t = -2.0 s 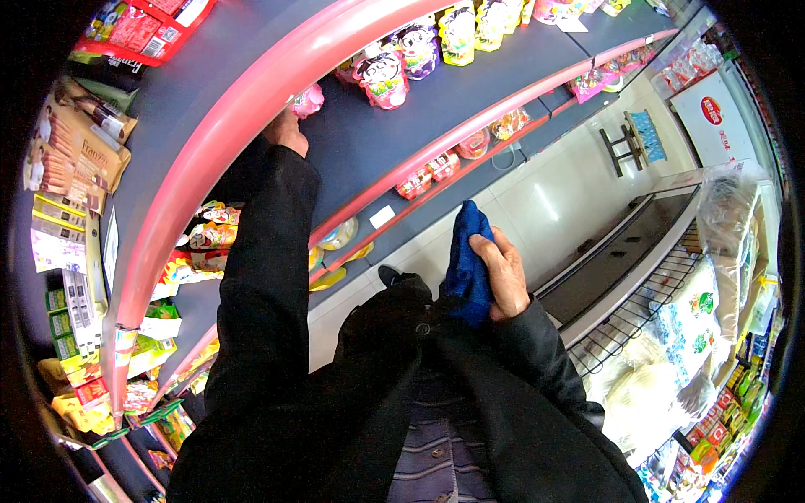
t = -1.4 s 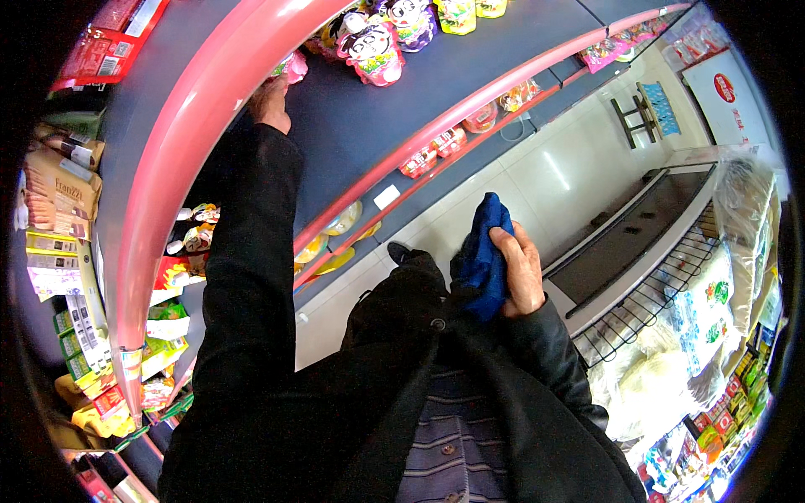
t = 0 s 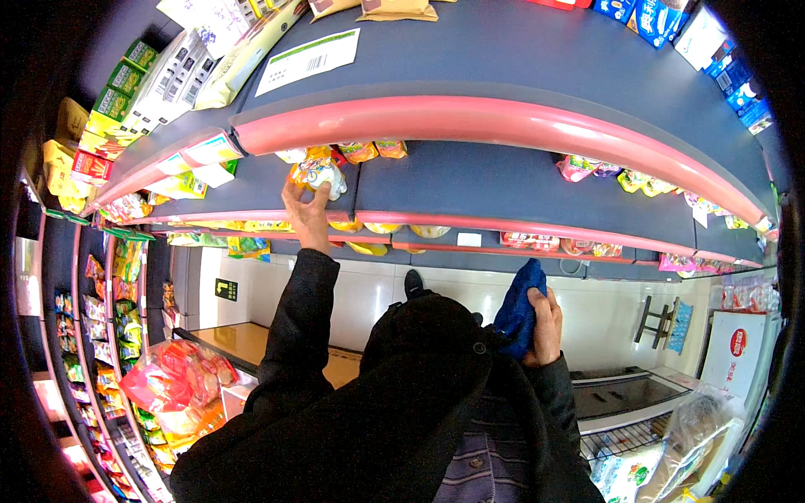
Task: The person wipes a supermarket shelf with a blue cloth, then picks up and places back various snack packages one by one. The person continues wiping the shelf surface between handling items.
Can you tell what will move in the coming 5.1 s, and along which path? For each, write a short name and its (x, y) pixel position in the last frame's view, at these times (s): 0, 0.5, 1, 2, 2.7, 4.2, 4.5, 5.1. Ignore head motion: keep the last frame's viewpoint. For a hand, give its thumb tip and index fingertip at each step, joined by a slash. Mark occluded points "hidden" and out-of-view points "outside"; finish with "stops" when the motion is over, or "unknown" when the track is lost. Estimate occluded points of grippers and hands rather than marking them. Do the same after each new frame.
blue cloth: (518, 308) (504, 303) (440, 312) (497, 281) (429, 298) (497, 321) (503, 325) (512, 325)
orange jelly drink pouch: (317, 172) (367, 216) (432, 230) (496, 260) (408, 203) (503, 121) (513, 115) hidden
left hand: (324, 183)/(298, 176) (352, 216)/(365, 199) (396, 218)/(423, 208) (470, 261)/(480, 241) (410, 193)/(429, 185) (499, 142)/(500, 119) (508, 128)/(509, 105) (527, 128)/(525, 109)
right hand: (532, 290)/(526, 287) (507, 286)/(505, 271) (451, 332)/(442, 304) (484, 294)/(509, 261) (430, 315)/(439, 283) (495, 323)/(504, 310) (501, 328)/(511, 314) (506, 328)/(518, 316)

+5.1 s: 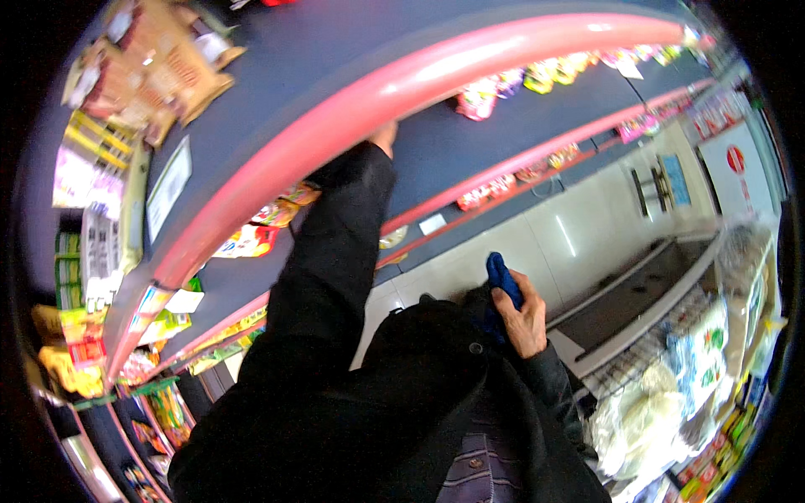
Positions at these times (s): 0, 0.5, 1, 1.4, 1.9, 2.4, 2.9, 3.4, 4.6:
blue cloth: (503, 284) (452, 286) (437, 293) (438, 290) (454, 288) (407, 207) (422, 299) (438, 280) (400, 289)
orange jelly drink pouch: (301, 194) (301, 194) (301, 194) (303, 194) (303, 216) (354, 278) (328, 237) (333, 237) (347, 272)
left hand: (407, 96)/(396, 80) (324, 239)/(306, 222) (325, 206)/(303, 191) (322, 188)/(300, 176) (328, 194)/(322, 176) (361, 264)/(395, 248) (332, 200)/(360, 192) (337, 199)/(366, 190) (331, 228)/(357, 219)
right hand: (498, 291)/(504, 272) (448, 295)/(453, 274) (432, 306)/(440, 284) (435, 303)/(441, 280) (448, 291)/(454, 267) (403, 204)/(411, 175) (426, 317)/(421, 289) (435, 293)/(439, 264) (396, 270)/(397, 264)

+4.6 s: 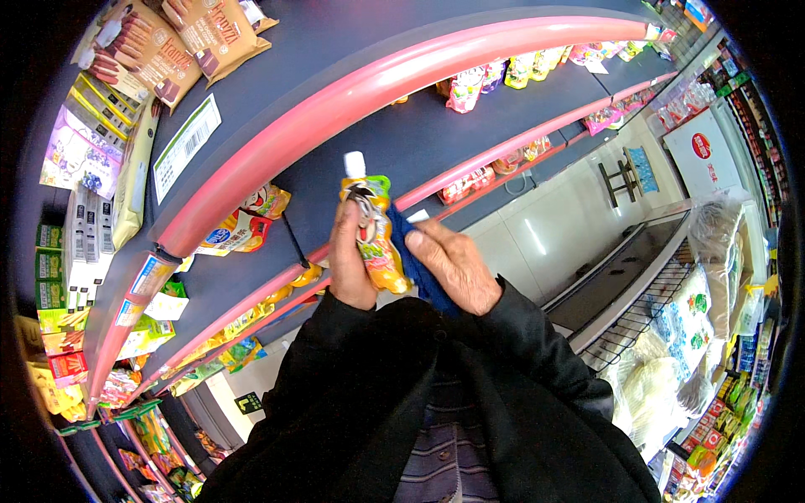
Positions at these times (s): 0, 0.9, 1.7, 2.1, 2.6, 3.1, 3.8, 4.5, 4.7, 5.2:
blue cloth: (415, 258) (480, 282) (493, 280) (478, 278) (449, 289) (439, 291) (435, 289) (440, 233) (347, 227) (369, 280)
orange jelly drink pouch: (375, 230) (403, 99) (410, 97) hidden hidden hidden hidden (414, 98) stops
orange jelly drink pouch: (265, 201) (265, 201) (265, 201) (265, 201) (265, 201) (268, 208) (276, 202) (304, 228) (345, 243) (310, 233)
left hand: (343, 203)/(366, 197) (409, 111)/(397, 96) (402, 101)/(389, 92) (369, 179)/(356, 167) (291, 221)/(267, 214) (299, 215)/(281, 207) (294, 195)/(270, 189) (307, 213)/(329, 197) (320, 229)/(359, 206) (295, 207)/(328, 195)
right hand: (413, 235)/(408, 237) (488, 258)/(476, 262) (502, 254)/(488, 261) (483, 253)/(474, 263) (446, 263)/(442, 271) (436, 265)/(433, 272) (433, 263)/(430, 270) (447, 213)/(442, 195) (363, 242)/(360, 202) (386, 299)/(369, 278)

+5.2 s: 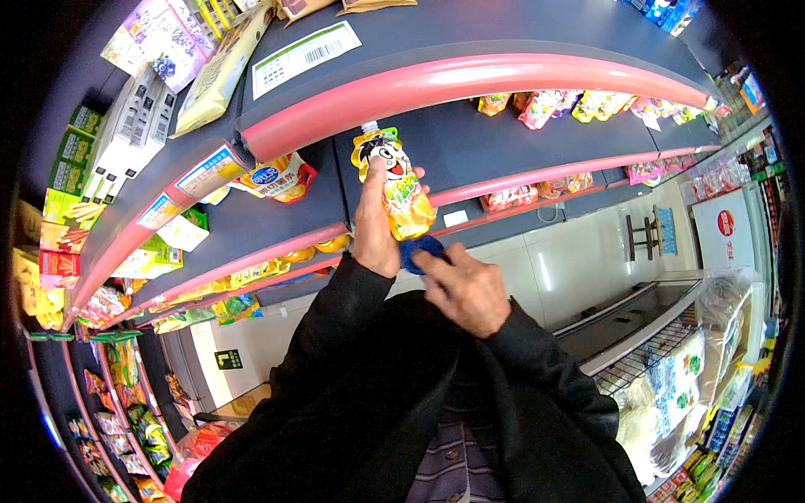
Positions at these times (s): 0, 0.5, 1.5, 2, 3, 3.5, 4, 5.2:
blue cloth: (421, 253) (491, 236) (535, 229) (500, 277) (536, 283) (540, 284) (535, 282) (459, 289)
orange jelly drink pouch: (395, 185) (441, 174) (513, 194) (480, 176) (488, 107) (493, 102) (502, 113) (502, 113)
red Copico fries bag: (274, 179) (274, 179) (274, 179) (274, 179) (274, 179) (274, 179) (274, 179) (301, 178)
left hand: (370, 162)/(401, 162) (415, 154)/(435, 152) (466, 173)/(478, 167) (436, 162)/(440, 152) (475, 125)/(465, 116) (478, 114)/(470, 105) (484, 132)/(474, 123) (291, 181)/(275, 174)
right hand: (432, 276)/(423, 251) (487, 253)/(494, 224) (533, 170)/(507, 168) (501, 262)/(490, 254) (544, 262)/(530, 260) (549, 262)/(533, 261) (542, 260)/(529, 260) (461, 265)/(453, 265)

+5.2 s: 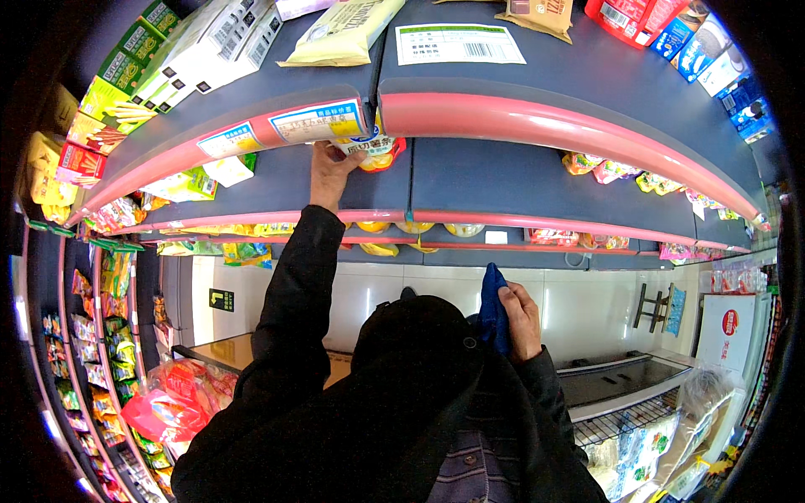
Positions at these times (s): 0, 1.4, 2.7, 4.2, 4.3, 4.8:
blue cloth: (493, 309) (568, 210) (545, 318) (520, 317) (510, 314) (545, 192)
red Copico fries bag: (374, 151) (532, 214) (595, 228) (515, 257) (462, 265) (334, 261)
left hand: (362, 151)/(345, 138) (493, 213)/(486, 189) (538, 205)/(553, 191) (455, 262)/(449, 234) (413, 271)/(407, 245) (320, 272)/(320, 255)
right hand: (503, 288)/(493, 285) (558, 234)/(577, 208) (545, 303)/(548, 287) (519, 307)/(518, 286) (510, 301)/(507, 284) (540, 188)/(554, 167)

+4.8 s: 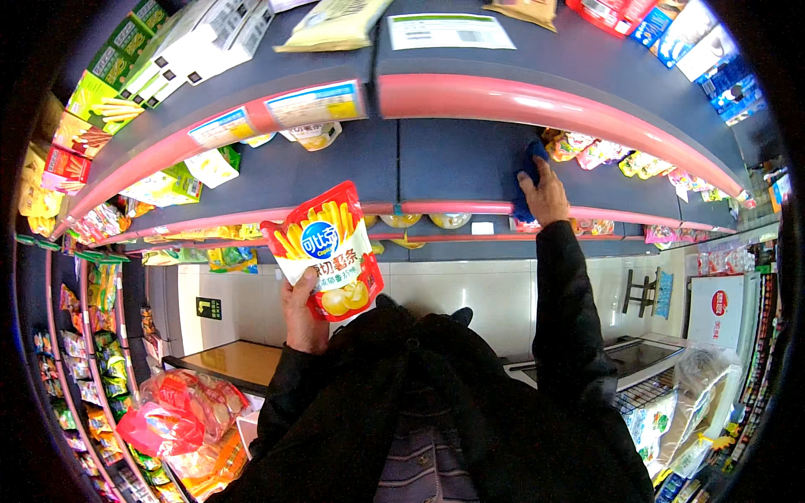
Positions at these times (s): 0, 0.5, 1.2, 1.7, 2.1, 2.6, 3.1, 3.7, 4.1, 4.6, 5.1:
blue cloth: (528, 179) hidden hidden hidden hidden (397, 132) (354, 196) (391, 177) (482, 171) (465, 271) (496, 303)
red Copico fries bag: (324, 253) (276, 258) (269, 290) (270, 286) (270, 282) (270, 270) (268, 265) (261, 253) (280, 241) (401, 164) (459, 109)
left hand: (310, 267)/(308, 251) (262, 275)/(265, 261) (261, 305)/(264, 294) unknown
right hand: (523, 175)/(535, 154) (465, 127)/(464, 105) (459, 98)/(465, 87) (401, 101)/(404, 85) (396, 96)/(394, 82) (411, 137)/(400, 123) (365, 204)/(349, 195) (418, 194)/(401, 175) (491, 182)/(484, 167) (473, 279)/(470, 259) (502, 311)/(506, 293)

